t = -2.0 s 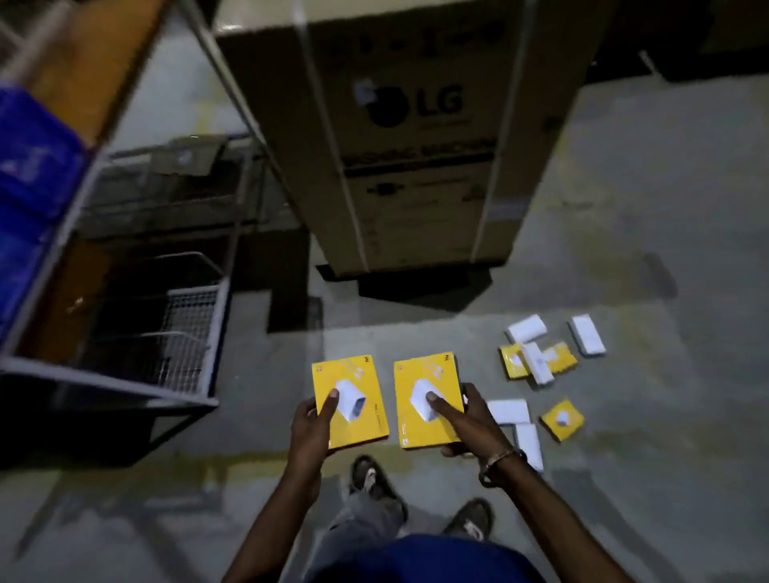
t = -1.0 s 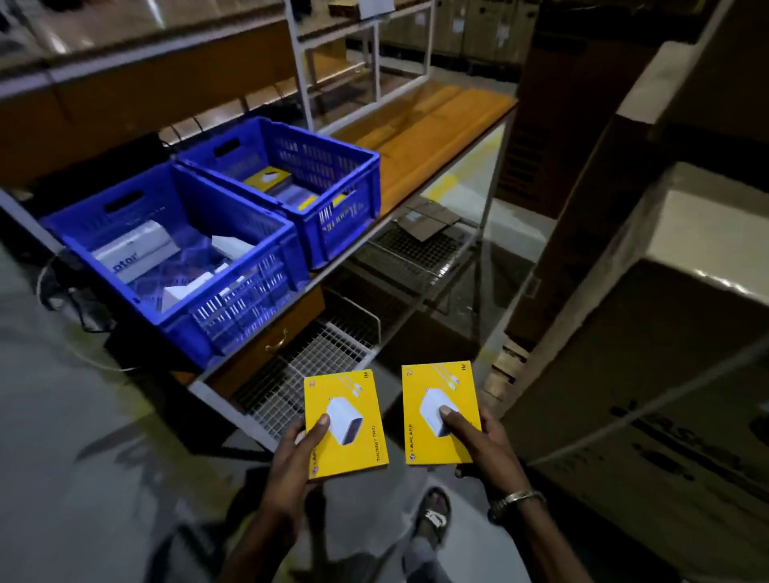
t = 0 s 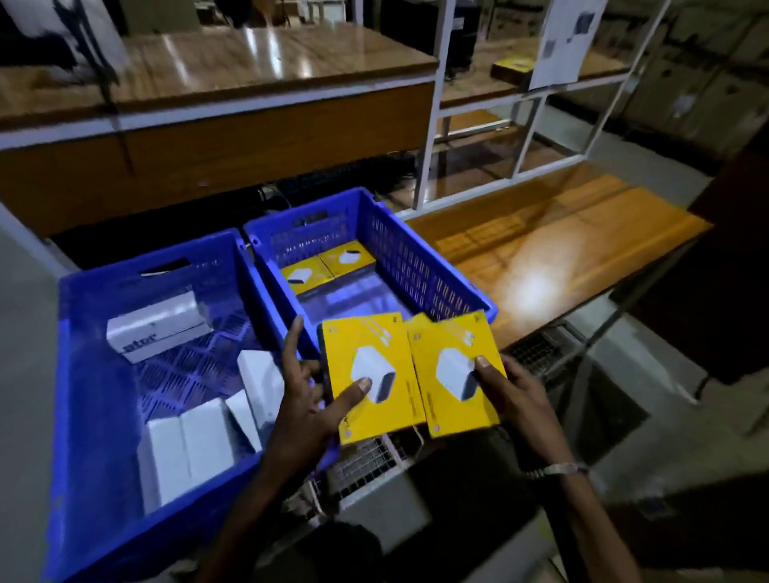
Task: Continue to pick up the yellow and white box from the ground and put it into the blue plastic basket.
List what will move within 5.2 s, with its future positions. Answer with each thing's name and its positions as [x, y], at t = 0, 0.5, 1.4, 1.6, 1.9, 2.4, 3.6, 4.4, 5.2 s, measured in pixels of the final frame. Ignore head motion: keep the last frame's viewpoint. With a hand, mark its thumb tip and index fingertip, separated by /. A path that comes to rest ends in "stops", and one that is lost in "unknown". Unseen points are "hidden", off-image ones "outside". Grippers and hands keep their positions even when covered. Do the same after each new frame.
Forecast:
yellow charger box: [371, 376] [379, 333] [366, 340] stops
yellow charger box: [457, 373] [415, 310] [415, 321] stops
left hand: [367, 382]/[304, 320] [379, 339]/[352, 305] [471, 443]/[483, 431] [473, 539]/[491, 533] outside unknown
right hand: [476, 363]/[467, 363] [437, 286]/[437, 287] [537, 456]/[539, 454] outside outside unknown

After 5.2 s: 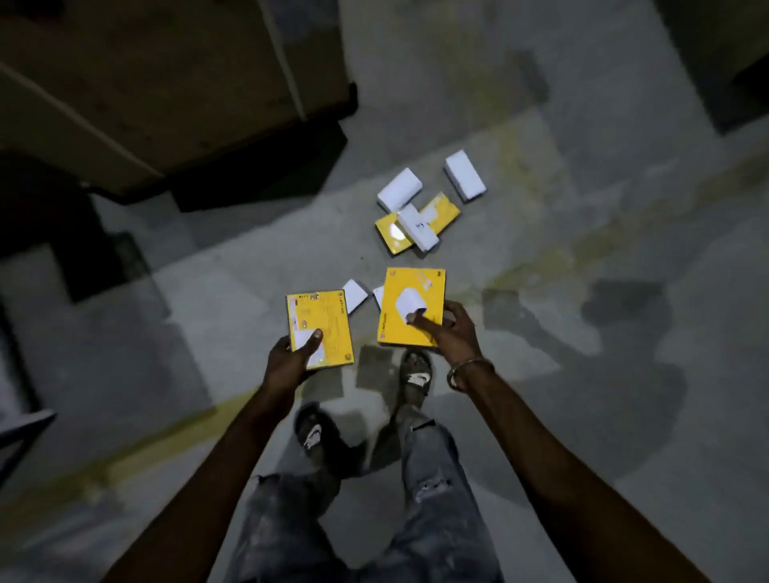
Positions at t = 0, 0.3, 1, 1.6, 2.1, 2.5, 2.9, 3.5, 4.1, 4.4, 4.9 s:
yellow charger box with white label: [320, 328] [110, 413] outside outside hidden hidden outside outside stops
yellow charger box: [411, 307] [217, 348] outside outside outside hidden outside outside stops
left hand: [322, 334]/[317, 335] [74, 445]/[105, 424] outside outside unknown
right hand: [412, 325]/[429, 310] [196, 379]/[219, 341] outside outside unknown

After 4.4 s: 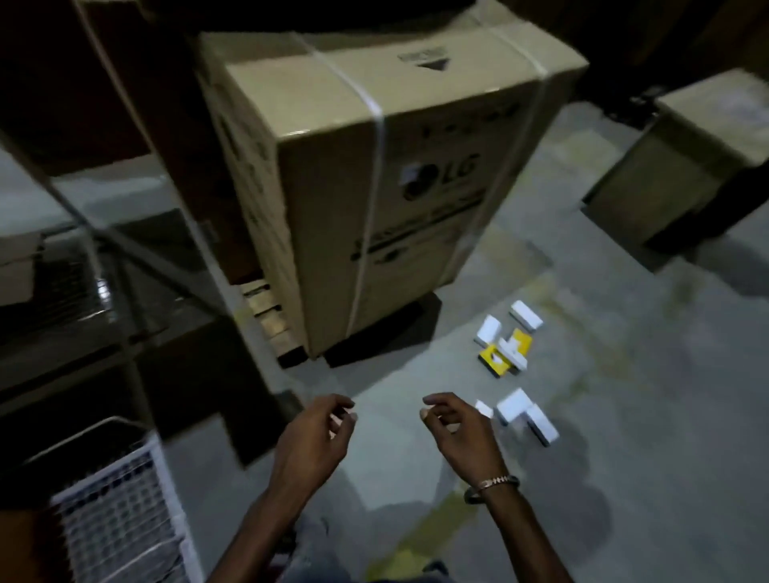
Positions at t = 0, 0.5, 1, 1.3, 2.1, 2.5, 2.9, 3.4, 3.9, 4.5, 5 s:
plain white box: [483, 411] [483, 411] [483, 411] [483, 411] [503, 411] [593, 389] [592, 420] [449, 553] [202, 576] outside outside
plain white box: [541, 424] [541, 424] [541, 424] [541, 424] [559, 421] [642, 390] [644, 377] [500, 448] [250, 455] outside outside
left hand: [354, 415]/[353, 407] [628, 528]/[613, 519] [587, 448]/[582, 447] [537, 436]/[522, 427] [513, 430]/[489, 419] [626, 404]/[577, 399] [611, 422]/[577, 428] [460, 556]/[427, 549] outside outside outside
right hand: [423, 415]/[423, 408] [652, 527]/[650, 519] [664, 455]/[666, 448] [590, 430]/[594, 428] [556, 432]/[568, 428] [648, 394]/[641, 384] [652, 386]/[631, 362] [509, 467]/[477, 414] [258, 477]/[233, 422] outside outside

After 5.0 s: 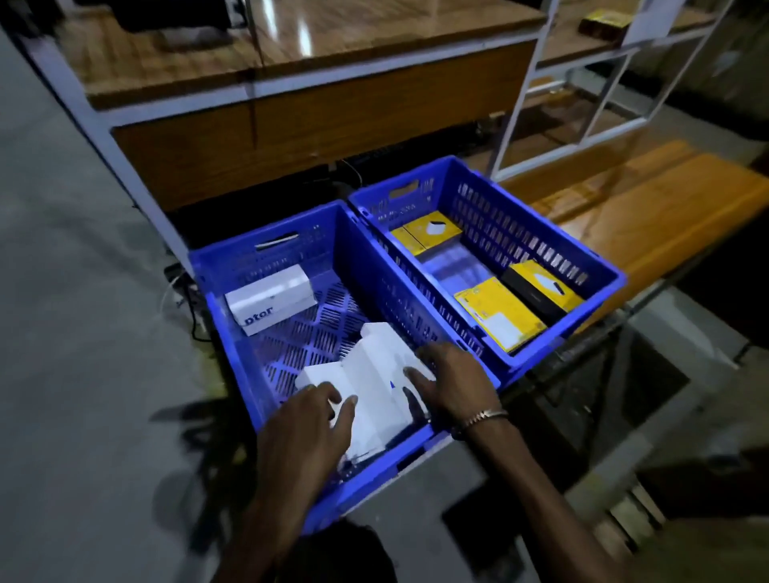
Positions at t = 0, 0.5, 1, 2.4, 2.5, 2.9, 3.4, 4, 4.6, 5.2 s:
plain white box: [394, 370] [379, 376] stops
left hand: [355, 393]/[340, 404] [574, 517]/[587, 504] outside outside outside outside outside outside unknown
right hand: [406, 372]/[419, 360] [667, 543]/[674, 541] outside unknown

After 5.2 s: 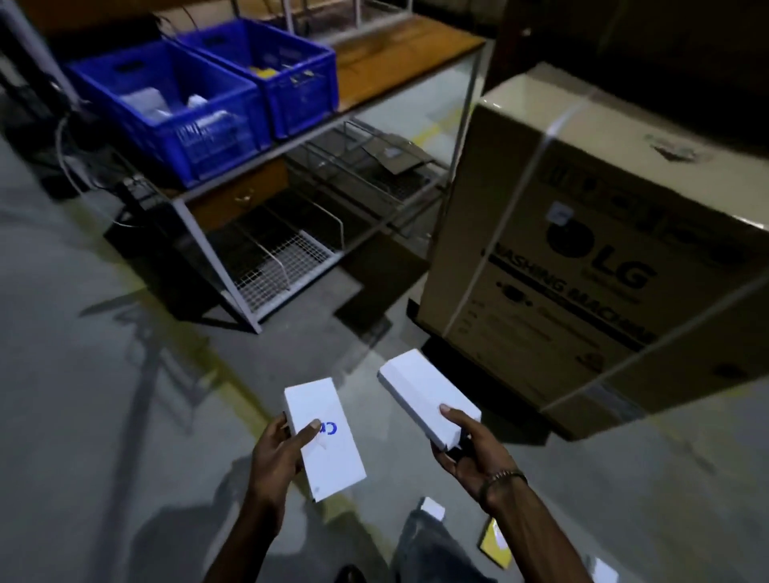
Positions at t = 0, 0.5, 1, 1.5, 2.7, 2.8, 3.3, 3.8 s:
white box with blue letters: [324, 438] [283, 297] [224, 189] [149, 62] [166, 91] hidden hidden hidden
plain white box: [429, 398] [360, 271] [276, 164] [196, 52] [193, 78] hidden hidden hidden
left hand: [319, 431]/[312, 421] [277, 289]/[273, 287] [214, 183]/[204, 178] [139, 46]/[122, 60] [270, 176]/[271, 171] [278, 203]/[281, 201] [320, 323]/[322, 322] [400, 432]/[403, 431]
right hand: [437, 417]/[439, 415] [363, 282]/[364, 289] [277, 166]/[285, 181] [204, 57]/[210, 68] [290, 180]/[293, 185] [297, 217]/[300, 221] [327, 354]/[328, 360] [434, 511]/[434, 510]

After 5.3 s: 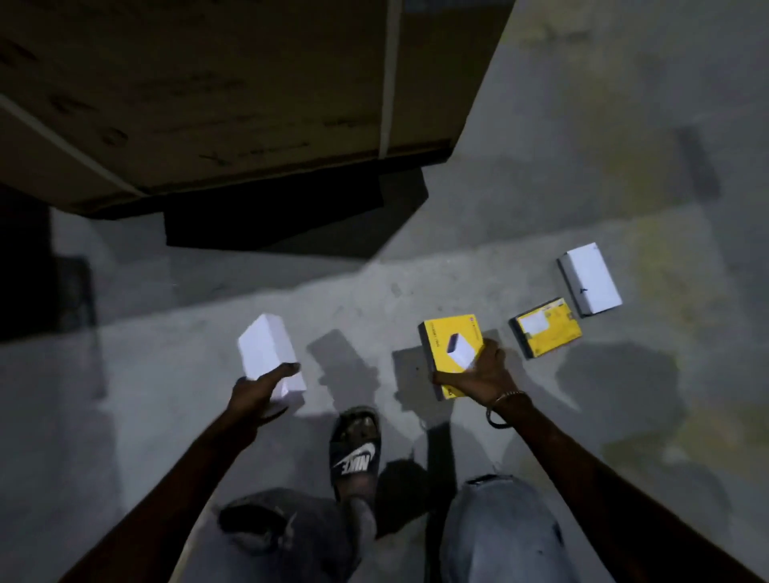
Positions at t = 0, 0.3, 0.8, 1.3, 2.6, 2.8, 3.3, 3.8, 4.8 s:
plain white box: [270, 358] [163, 437] hidden hidden hidden hidden hidden hidden hidden
yellow charger box: [453, 355] outside hidden hidden hidden hidden hidden hidden hidden
left hand: [300, 366]/[284, 377] outside/[123, 509] unknown
right hand: [429, 380]/[475, 353] outside/[408, 541] unknown

